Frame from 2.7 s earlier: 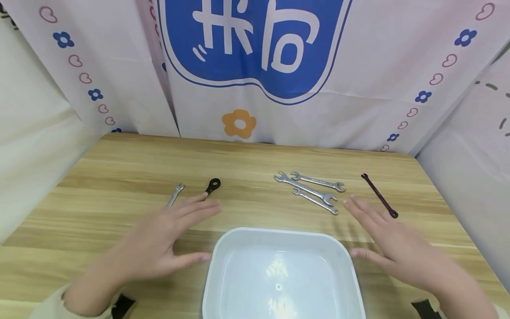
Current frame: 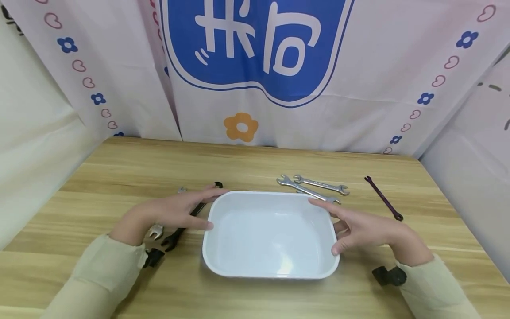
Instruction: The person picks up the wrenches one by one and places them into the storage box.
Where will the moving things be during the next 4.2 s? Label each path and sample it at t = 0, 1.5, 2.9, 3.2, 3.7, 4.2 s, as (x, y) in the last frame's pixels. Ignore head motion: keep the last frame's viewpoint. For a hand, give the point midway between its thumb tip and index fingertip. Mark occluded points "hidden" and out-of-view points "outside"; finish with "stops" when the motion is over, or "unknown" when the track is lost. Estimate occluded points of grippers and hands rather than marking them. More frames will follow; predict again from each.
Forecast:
left hand: (218, 209) (216, 221) (226, 228) unknown
right hand: (313, 224) (338, 199) (384, 212) (382, 214) (383, 215) (380, 210)

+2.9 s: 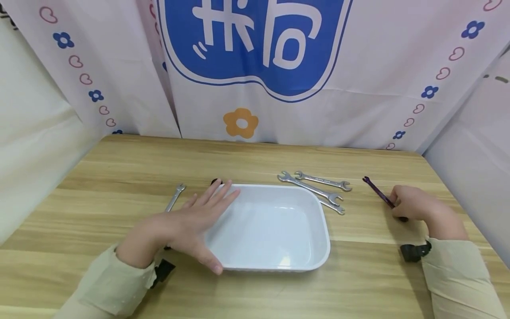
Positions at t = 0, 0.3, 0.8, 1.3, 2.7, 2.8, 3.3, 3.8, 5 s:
purple combination wrench: (384, 198) (386, 198) (386, 198) (384, 194) (338, 192) (335, 192) (316, 201) (291, 226) (276, 249)
right hand: (387, 209) (386, 211) (386, 212) (383, 207) (344, 207) (340, 208) (321, 216) (298, 237) (285, 253)

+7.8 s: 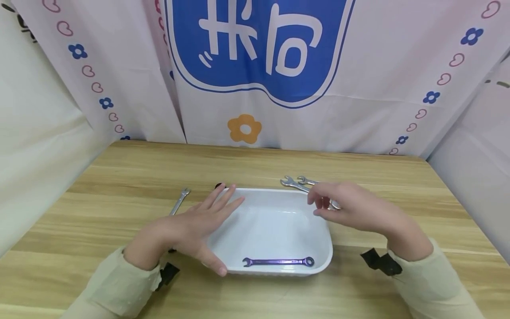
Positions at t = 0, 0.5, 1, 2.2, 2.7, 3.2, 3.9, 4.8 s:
medium silver open-end wrench: (325, 185) (325, 185) (325, 185) (327, 188) (331, 194) (337, 202) (342, 201) (341, 197)
right hand: (306, 210) (322, 190) (328, 184) (329, 197) (338, 202) (342, 209) (342, 211) (342, 206)

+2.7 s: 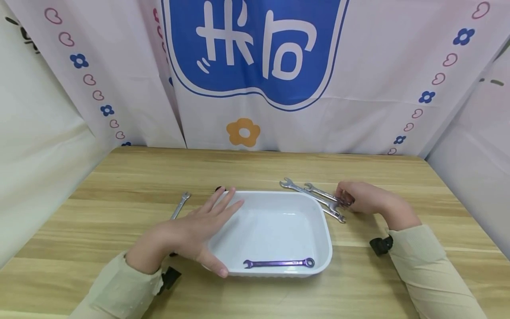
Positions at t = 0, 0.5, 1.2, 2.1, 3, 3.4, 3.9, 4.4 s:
medium silver open-end wrench: (329, 195) (335, 203) (340, 201) (338, 197) (310, 198) (289, 214) (280, 230) (275, 242)
right hand: (337, 203) (341, 209) (341, 211) (341, 206) (313, 206) (296, 222) (287, 236) (284, 246)

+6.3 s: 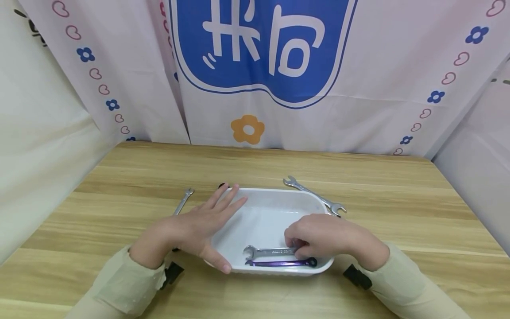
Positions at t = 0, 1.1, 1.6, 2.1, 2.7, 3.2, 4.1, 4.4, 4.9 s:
large silver open-end wrench: (314, 195) (314, 195) (314, 195) (314, 195) (314, 195) (314, 195) (338, 210) stops
right hand: (290, 254) (288, 233) (314, 197) (323, 190) (324, 209) (326, 209) (346, 217) (350, 219) (346, 217)

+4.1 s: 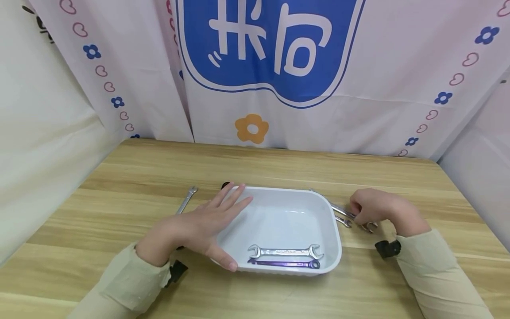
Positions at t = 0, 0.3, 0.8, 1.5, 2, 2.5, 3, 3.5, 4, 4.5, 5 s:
large silver open-end wrench: (343, 211) (344, 211) (343, 208) (350, 199) (355, 190) (351, 188) (333, 197) (317, 207) (290, 218) (280, 228) (278, 232)
right hand: (350, 218) (355, 220) (350, 218) (357, 209) (363, 201) (360, 200) (343, 208) (330, 216) (305, 221) (295, 229) (291, 232)

